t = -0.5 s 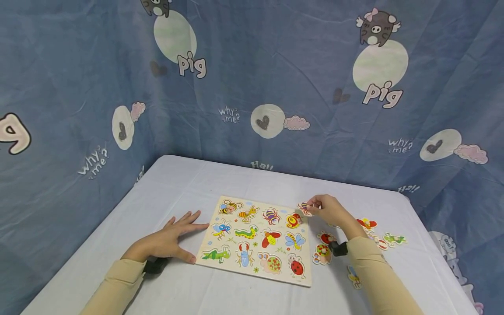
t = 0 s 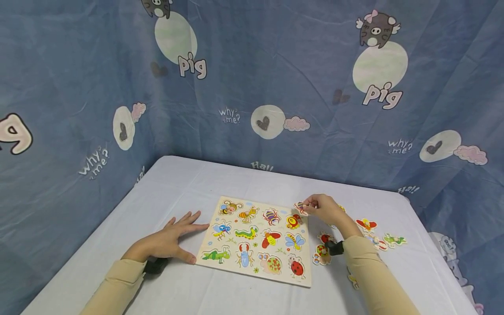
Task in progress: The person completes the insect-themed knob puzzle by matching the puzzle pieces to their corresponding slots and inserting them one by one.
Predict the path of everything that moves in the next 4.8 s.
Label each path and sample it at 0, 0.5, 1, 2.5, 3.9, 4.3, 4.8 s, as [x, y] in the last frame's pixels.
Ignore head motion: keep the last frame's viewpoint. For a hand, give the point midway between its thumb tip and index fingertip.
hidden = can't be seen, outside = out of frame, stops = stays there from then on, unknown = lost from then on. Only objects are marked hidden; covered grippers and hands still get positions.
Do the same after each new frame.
striped spider puzzle piece: [302, 208] [298, 209] [294, 210] [272, 216] stops
right hand: [296, 207] [292, 207] [289, 208] [269, 214] [265, 216] stops

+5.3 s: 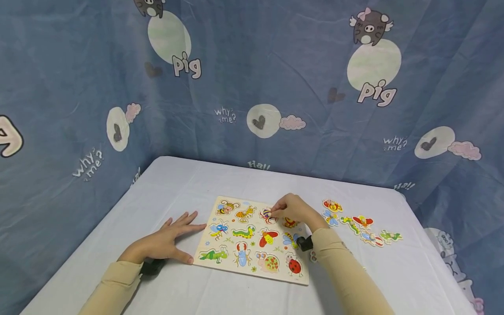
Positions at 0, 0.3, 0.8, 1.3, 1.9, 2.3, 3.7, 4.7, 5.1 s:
right hand: [265, 213] [275, 206] [296, 197] [311, 199] [315, 204] [315, 205] [326, 206] stops

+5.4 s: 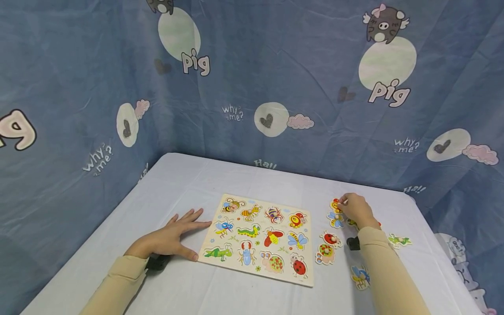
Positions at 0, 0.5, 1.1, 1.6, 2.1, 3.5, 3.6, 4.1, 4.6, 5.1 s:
red and yellow bug puzzle piece: [337, 207] [337, 206] [337, 204] [333, 204] [327, 207] [302, 218] [300, 218] [297, 219] stops
right hand: [331, 206] [332, 206] [333, 204] [328, 205] [322, 207] [299, 217] [297, 218] [294, 218] stops

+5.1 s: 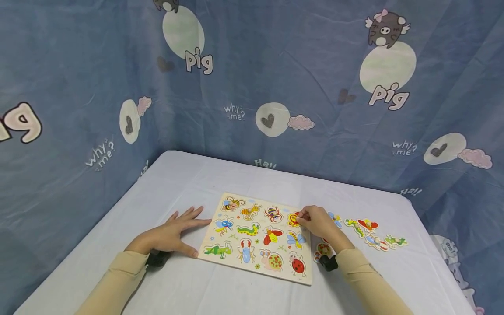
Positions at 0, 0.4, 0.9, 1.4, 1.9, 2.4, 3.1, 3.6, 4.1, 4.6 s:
right hand: [291, 220] [290, 219] [295, 218] [308, 212] [321, 210] [329, 211] [346, 224] [353, 246] [350, 271] [350, 275]

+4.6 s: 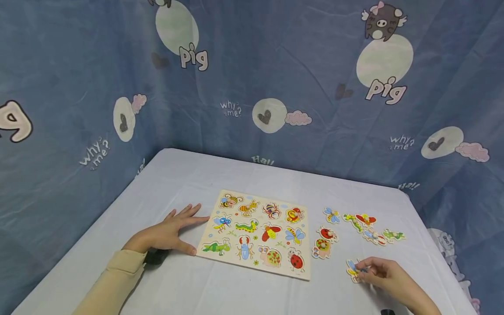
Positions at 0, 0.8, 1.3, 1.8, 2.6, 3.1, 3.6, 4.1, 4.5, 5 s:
blue dragonfly puzzle piece: [355, 270] [355, 271] [355, 270] [355, 270] [354, 268] [351, 258] [342, 246] [324, 237] [313, 229] [302, 223]
right hand: [348, 270] [348, 267] [348, 268] [347, 268] [345, 265] [344, 257] [335, 245] [318, 235] [306, 229] [296, 223]

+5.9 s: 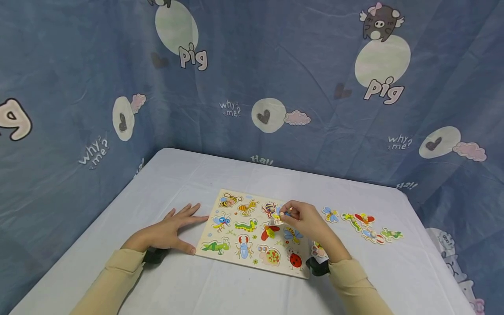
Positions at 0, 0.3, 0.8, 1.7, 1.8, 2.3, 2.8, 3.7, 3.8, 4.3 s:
blue dragonfly puzzle piece: [279, 215] [273, 214] [261, 212] [245, 213] [243, 214] [234, 216] [225, 221] [219, 223] stops
right hand: [273, 215] [267, 213] [255, 212] [239, 213] [237, 213] [229, 215] [220, 218] [213, 222] stops

